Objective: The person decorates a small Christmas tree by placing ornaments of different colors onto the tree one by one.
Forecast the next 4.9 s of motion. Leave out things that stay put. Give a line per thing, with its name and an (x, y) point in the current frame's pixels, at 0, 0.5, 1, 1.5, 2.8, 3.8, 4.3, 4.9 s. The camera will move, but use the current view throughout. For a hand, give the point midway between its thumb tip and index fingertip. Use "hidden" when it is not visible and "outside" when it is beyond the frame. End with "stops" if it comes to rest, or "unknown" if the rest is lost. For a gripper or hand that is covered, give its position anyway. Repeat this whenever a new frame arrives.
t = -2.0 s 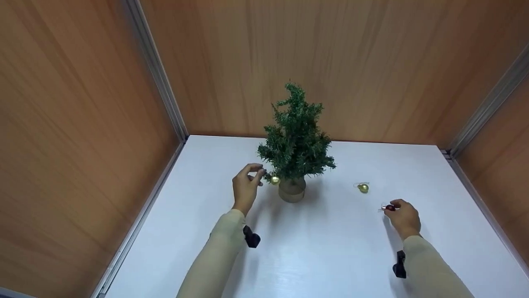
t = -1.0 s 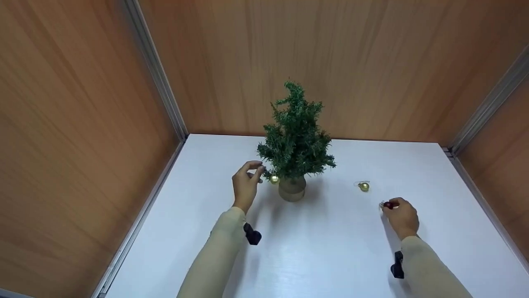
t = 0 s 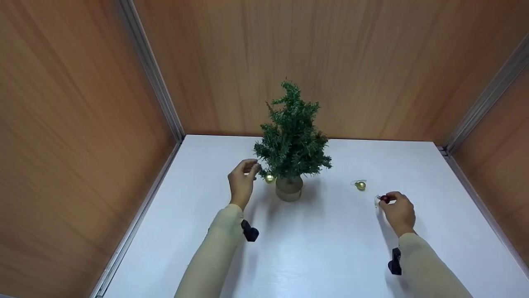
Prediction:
red bauble ornament: (385, 199) (384, 188) (382, 186) (381, 183) (381, 177) (387, 166) (388, 163) (385, 160)
right hand: (380, 198) (379, 188) (376, 186) (376, 183) (377, 178) (383, 165) (384, 162) (381, 160)

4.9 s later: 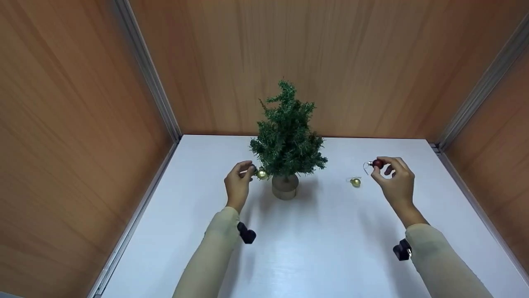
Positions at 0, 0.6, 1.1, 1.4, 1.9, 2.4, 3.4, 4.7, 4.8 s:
red bauble ornament: (378, 164) (374, 161) (370, 160) (367, 159) (361, 157) (355, 156) (346, 156) (339, 155) (338, 155)
left hand: (249, 164) (250, 164) (249, 165) (249, 165) (250, 164) (249, 165) (248, 163) (260, 150) (264, 150)
right hand: (374, 163) (370, 160) (366, 159) (362, 158) (356, 156) (351, 155) (342, 155) (334, 153) (334, 154)

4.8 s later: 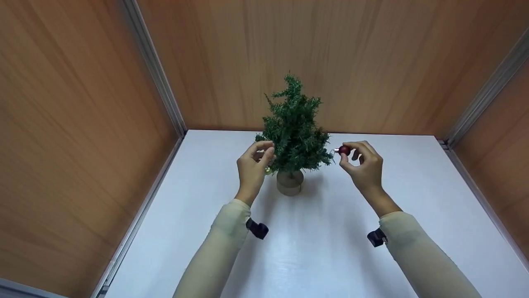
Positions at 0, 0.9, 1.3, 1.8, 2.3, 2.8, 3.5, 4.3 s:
red bauble ornament: (344, 151) (332, 151) (326, 152) (322, 155) (323, 155) (322, 156) (319, 163) (310, 170)
left hand: (269, 146) (299, 152) (304, 155) (306, 155) (306, 157) (305, 157) stops
right hand: (340, 150) (327, 150) (322, 151) (318, 153) (319, 153) (318, 155) (315, 161) (309, 166)

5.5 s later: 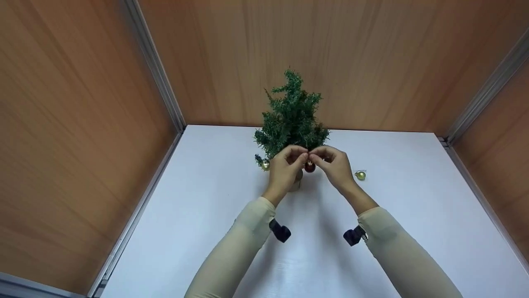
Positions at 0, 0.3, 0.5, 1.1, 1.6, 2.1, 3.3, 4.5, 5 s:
red bauble ornament: (310, 167) (309, 167) (310, 166) (312, 162) (311, 160) (311, 159) (310, 148) stops
left hand: (303, 153) (303, 153) (305, 153) (308, 149) (308, 149) (306, 147) (305, 135) stops
right hand: (306, 155) (307, 155) (307, 153) (309, 147) (307, 145) (307, 144) (311, 133) stops

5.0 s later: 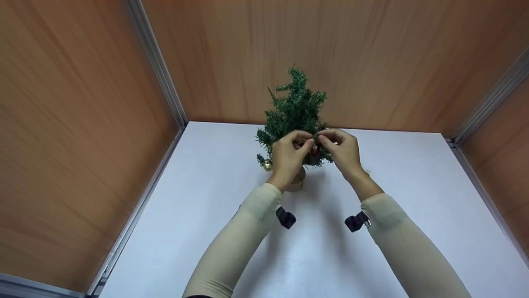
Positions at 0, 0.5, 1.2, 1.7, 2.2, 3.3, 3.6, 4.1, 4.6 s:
gold bauble ornament: (268, 166) (268, 166) (268, 166) hidden hidden (224, 184) stops
left hand: (309, 139) (300, 136) (271, 136) (255, 153) (251, 174) (223, 184) (223, 185) (225, 186) (228, 183)
right hand: (315, 136) (318, 136) (333, 137) (337, 144) (343, 148) (346, 153) (345, 154) (332, 156) (328, 159)

